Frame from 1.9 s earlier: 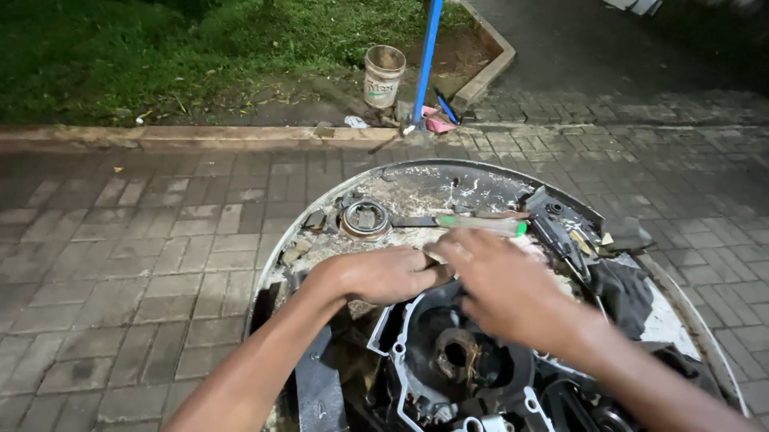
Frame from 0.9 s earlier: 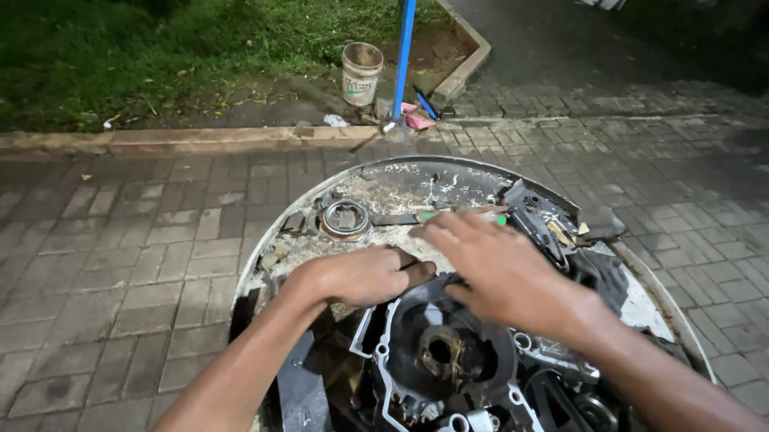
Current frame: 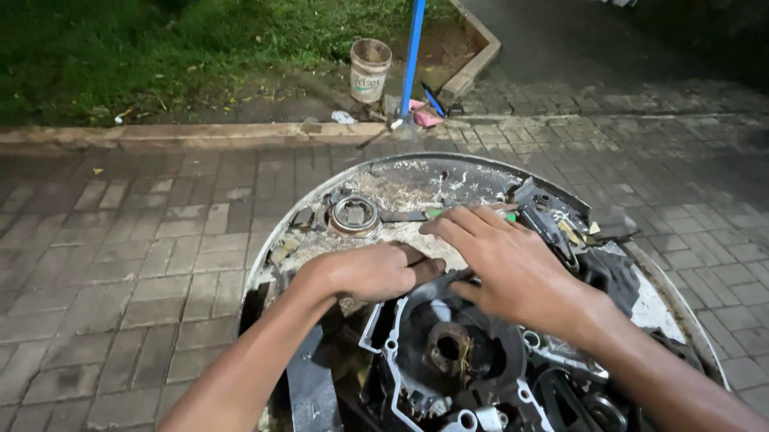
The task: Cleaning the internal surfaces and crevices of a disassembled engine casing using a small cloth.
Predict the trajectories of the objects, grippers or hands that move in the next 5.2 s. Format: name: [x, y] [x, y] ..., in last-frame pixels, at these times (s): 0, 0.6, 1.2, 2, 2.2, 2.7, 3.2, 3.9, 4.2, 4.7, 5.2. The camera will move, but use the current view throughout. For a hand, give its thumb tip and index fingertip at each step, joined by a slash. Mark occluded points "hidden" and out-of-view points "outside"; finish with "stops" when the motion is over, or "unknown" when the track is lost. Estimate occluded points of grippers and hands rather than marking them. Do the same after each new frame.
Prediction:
small dark grey cloth: [458, 278] [455, 276] [452, 278] [449, 279] [457, 273] [454, 278] [442, 277] [459, 271] [447, 279] [469, 264] [453, 271]
left hand: [441, 280]/[414, 296] [433, 277]/[415, 292] [435, 283]/[415, 306] [433, 288]/[416, 300] [448, 261]/[418, 287] [447, 270]/[417, 292] [430, 273]/[412, 291] [448, 260]/[412, 289] [433, 271]/[403, 293] [434, 266]/[402, 294] [441, 297]/[428, 273]
right hand: [458, 290]/[434, 235] [456, 290]/[439, 244] [462, 289]/[435, 245] [453, 294]/[430, 245] [452, 289]/[437, 232] [458, 295]/[430, 239] [451, 295]/[430, 242] [454, 284]/[442, 236] [454, 302]/[441, 246] [462, 283]/[462, 256] [468, 298]/[468, 248]

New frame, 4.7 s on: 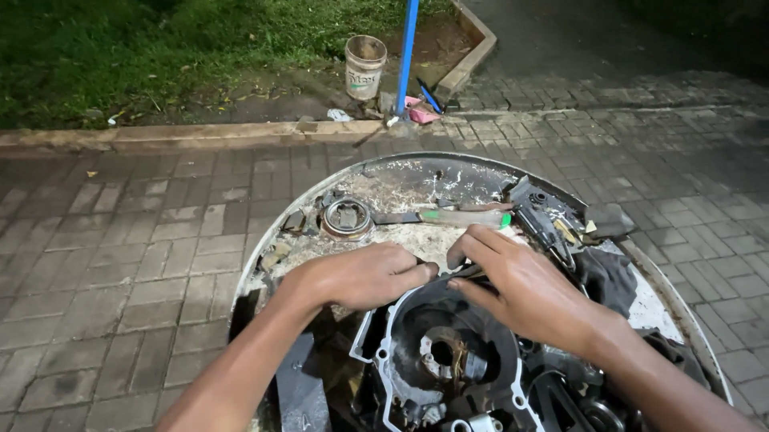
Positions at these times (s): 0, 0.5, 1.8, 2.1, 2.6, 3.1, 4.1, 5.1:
small dark grey cloth: [464, 271] [448, 278] [445, 288] hidden hidden hidden hidden hidden
left hand: [427, 275]/[396, 303] [435, 305]/[422, 280] [431, 310]/[425, 290] [425, 291]/[430, 289] [429, 283]/[434, 300] [435, 275]/[435, 287] [434, 279]/[442, 275] [435, 278]/[446, 277]
right hand: [457, 292]/[456, 263] [463, 306]/[463, 255] [469, 287]/[471, 252] [497, 256]/[500, 218] [490, 265]/[488, 226] [496, 265]/[493, 224] [474, 268]/[466, 259] [479, 273]/[467, 267]

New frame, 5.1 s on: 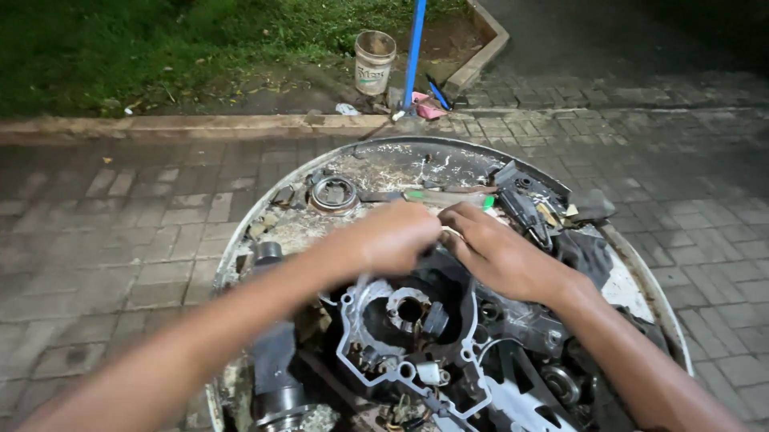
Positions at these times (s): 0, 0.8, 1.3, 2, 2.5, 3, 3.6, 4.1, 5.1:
left hand: [411, 247]/[422, 247] [412, 253]/[406, 241] [404, 249]/[407, 249] [391, 243]/[401, 245] [409, 258]/[410, 253] [412, 254]/[419, 253] [414, 248]/[425, 246] [408, 254]/[419, 250] [411, 255]/[416, 252]
right hand: [447, 237]/[438, 234] [423, 262]/[432, 228] [438, 259]/[428, 213] [438, 258]/[434, 218] [444, 247]/[448, 202] [447, 247]/[443, 200] [452, 250]/[445, 192] [457, 220]/[461, 177] [459, 222]/[457, 175]

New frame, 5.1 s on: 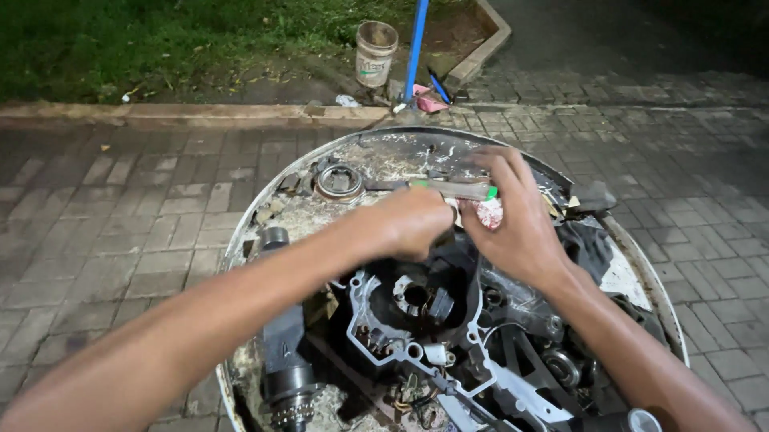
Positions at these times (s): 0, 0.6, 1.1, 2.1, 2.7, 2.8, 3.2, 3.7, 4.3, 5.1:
small dark grey cloth: hidden hidden hidden [429, 230] [437, 235] [425, 235] [425, 236] [409, 241] [431, 233] [418, 234]
left hand: [416, 243]/[421, 240] [432, 239]/[435, 240] [428, 245]/[430, 239] [405, 234]/[413, 226] [417, 237]/[418, 238] [415, 235]/[415, 234] [427, 259]/[421, 228] [376, 250]/[392, 220] [390, 256]/[398, 234] [389, 255]/[389, 242]
right hand: [466, 209]/[465, 162] [465, 210]/[462, 163] [461, 213]/[459, 166] [455, 215]/[452, 166] [458, 222]/[449, 195] [448, 243]/[445, 213] [449, 255]/[434, 231] [423, 257]/[410, 207] [430, 242]/[423, 202] [425, 214]/[426, 191]

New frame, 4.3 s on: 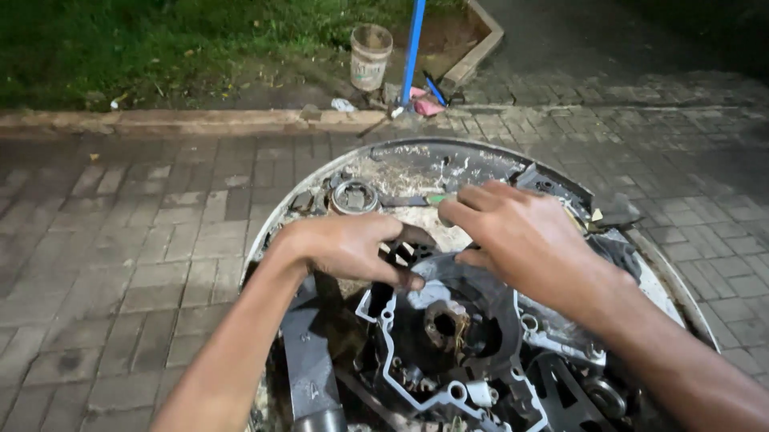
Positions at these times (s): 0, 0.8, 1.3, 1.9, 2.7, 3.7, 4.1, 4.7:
small dark grey cloth: [463, 256] [450, 258] [442, 259] [466, 242] [461, 243] [456, 230] [431, 262] [434, 259]
left hand: [430, 289]/[429, 258] [427, 286]/[420, 266] [418, 281]/[420, 240] [431, 288]/[428, 268] [428, 284]/[421, 259] [431, 289]/[421, 270] [424, 284]/[407, 258] [415, 279]/[393, 259]
right hand: [461, 264]/[454, 222] [455, 234]/[455, 210] [465, 266]/[462, 244] [460, 262]/[452, 213] [449, 270]/[448, 211] [450, 265]/[447, 206] [435, 278]/[430, 236] [442, 276]/[434, 232]

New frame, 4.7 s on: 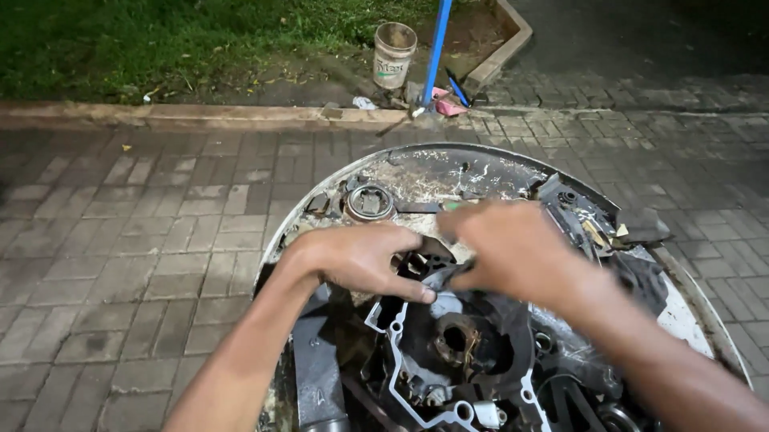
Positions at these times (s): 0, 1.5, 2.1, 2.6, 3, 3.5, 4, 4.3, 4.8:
small dark grey cloth: [447, 275] [447, 278] [450, 274] [450, 268] [498, 247] [459, 276] [466, 274] [463, 274] [457, 275]
left hand: [427, 297]/[406, 273] [429, 299]/[429, 257] [443, 298]/[419, 280] [439, 299]/[418, 272] [437, 309]/[448, 284] [426, 297]/[443, 260] [440, 304]/[433, 271] [457, 311]/[426, 283] [441, 297]/[423, 268]
right hand: [455, 292]/[449, 247] [456, 295]/[454, 243] [441, 293]/[449, 244] [442, 293]/[446, 254] [470, 268]/[471, 275] [464, 292]/[465, 258] [475, 283]/[469, 248] [474, 285]/[460, 246] [474, 284]/[463, 238]

